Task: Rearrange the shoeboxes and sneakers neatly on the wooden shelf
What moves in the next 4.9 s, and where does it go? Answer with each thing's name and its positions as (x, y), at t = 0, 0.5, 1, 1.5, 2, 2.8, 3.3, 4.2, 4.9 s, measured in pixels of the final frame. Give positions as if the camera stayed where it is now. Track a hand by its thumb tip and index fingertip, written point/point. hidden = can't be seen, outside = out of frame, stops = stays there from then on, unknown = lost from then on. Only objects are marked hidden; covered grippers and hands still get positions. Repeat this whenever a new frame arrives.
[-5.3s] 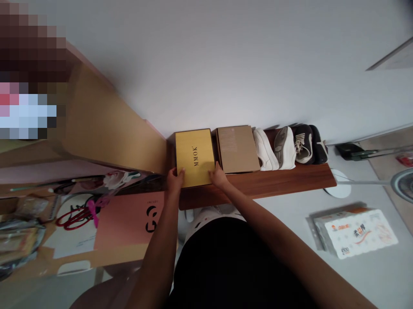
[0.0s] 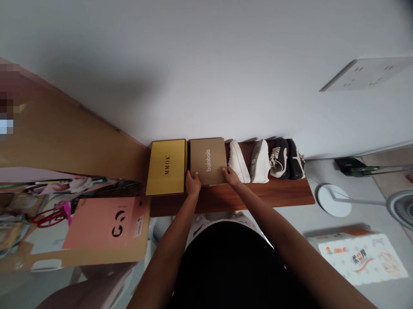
white sneaker: (260, 161) (260, 161) (259, 159) (258, 157) (255, 154) (251, 156) (253, 160) stops
left hand: (196, 174)/(189, 170) (242, 185)/(235, 176) (242, 182)/(239, 178) (245, 180)/(246, 177) (245, 176)/(247, 177) (242, 175)/(243, 176) (272, 181)/(267, 170) (279, 176)/(278, 173) (282, 171)/(280, 172)
right hand: (223, 170)/(222, 170) (262, 177)/(265, 177) (259, 177)/(261, 178) (258, 178)/(259, 175) (253, 175)/(251, 175) (250, 175)/(249, 175) (288, 174)/(292, 168) (291, 176)/(291, 174) (289, 173)/(286, 171)

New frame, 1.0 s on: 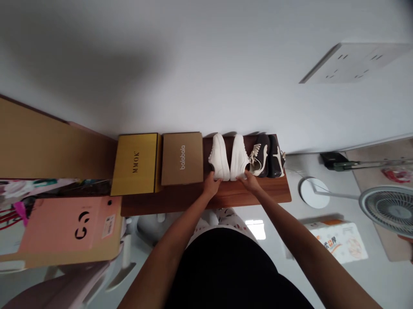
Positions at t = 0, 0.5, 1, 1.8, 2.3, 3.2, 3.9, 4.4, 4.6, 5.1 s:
white sneaker: (239, 157) (238, 154) (235, 151) (231, 153) (234, 158) stops
left hand: (220, 180)/(217, 176) (223, 179)/(224, 175) (223, 174)/(224, 175) (220, 173)/(222, 174) (250, 180)/(246, 168) (258, 175)/(257, 171) (262, 169)/(260, 170) (262, 167)/(262, 166) (263, 167)/(262, 167) (154, 198)/(158, 199)
right hand: (236, 176)/(240, 177) (236, 177)/(238, 174) (231, 174)/(230, 173) (229, 173)/(228, 173) (267, 173)/(272, 167) (270, 174)/(271, 172) (269, 171)/(267, 169) (272, 170)/(270, 166) (270, 171)/(269, 167) (202, 196)/(201, 199)

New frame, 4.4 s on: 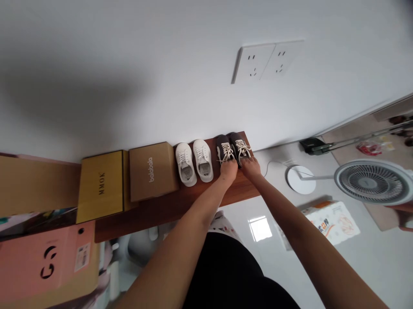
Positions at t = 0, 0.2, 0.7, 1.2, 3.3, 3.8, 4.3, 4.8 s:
yellow shoebox: (102, 185) (102, 185) (102, 185) (84, 191) (104, 186) stops
brown shoebox: (152, 171) (152, 171) (152, 171) (161, 177) (154, 170) stops
black sneaker with cream laces: (225, 151) (225, 151) (226, 155) (226, 155) (226, 155) (227, 148) (229, 153) (214, 162)
left hand: (232, 165)/(233, 165) (231, 166)/(231, 165) (126, 217)/(131, 218) (92, 228)/(86, 226) (202, 173)/(196, 163) (230, 163)/(232, 163) (230, 173)/(230, 171) (157, 216)/(164, 209)
right hand: (243, 167)/(241, 164) (240, 168)/(239, 165) (175, 206)/(177, 209) (153, 207)/(177, 197) (228, 176)/(228, 171) (253, 159)/(249, 162) (257, 164)/(259, 164) (174, 198)/(177, 196)

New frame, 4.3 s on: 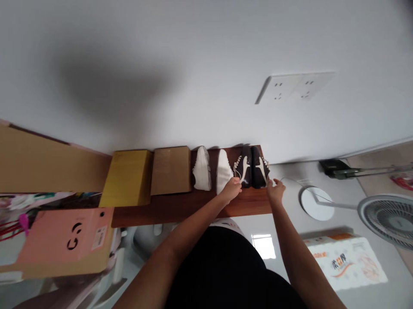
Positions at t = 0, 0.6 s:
black sneaker with cream laces: (243, 167) (228, 173)
left hand: (241, 186)/(241, 183) (168, 214)/(175, 209)
right hand: (270, 181)/(272, 181) (186, 201)/(188, 199)

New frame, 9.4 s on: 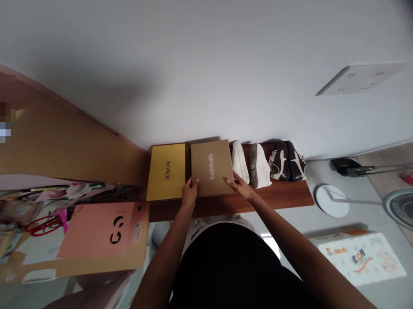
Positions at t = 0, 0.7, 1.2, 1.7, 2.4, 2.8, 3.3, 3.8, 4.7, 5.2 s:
white sneaker: (259, 166) (259, 166) (259, 166) (259, 164) (256, 156) (253, 157) (255, 160) stops
left hand: (198, 179)/(195, 176) (198, 175)/(195, 171) (206, 177)/(199, 170) (244, 176)/(240, 174) (249, 175)/(247, 175) (247, 174)/(248, 175) (254, 171)/(252, 166) (278, 181)/(273, 175) (283, 172)/(282, 172) (283, 172)/(281, 172)
right hand: (228, 181)/(228, 170) (223, 175)/(225, 169) (240, 177)/(242, 171) (259, 183)/(260, 181) (254, 179)/(254, 176) (253, 178)/(252, 177) (268, 174)/(267, 169) (290, 177)/(293, 177) (290, 175)/(291, 173) (289, 174)/(290, 172)

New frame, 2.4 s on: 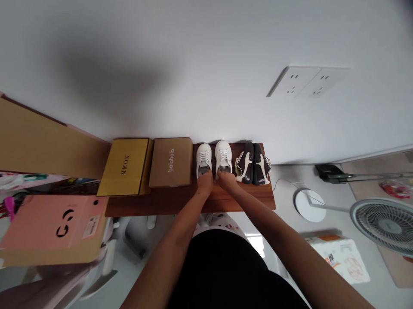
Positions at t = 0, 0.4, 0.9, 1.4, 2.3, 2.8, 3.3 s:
left hand: (213, 177)/(212, 176) (211, 176)/(213, 177) (217, 174)/(216, 168) (243, 185)/(240, 178) (248, 176)/(248, 175) (248, 176)/(248, 176) (240, 177)/(241, 173)
right hand: (217, 181)/(219, 178) (217, 180)/(218, 179) (230, 177)/(231, 172) (255, 182)/(260, 182) (256, 179)/(258, 177) (256, 178)/(258, 176) (254, 178)/(257, 174)

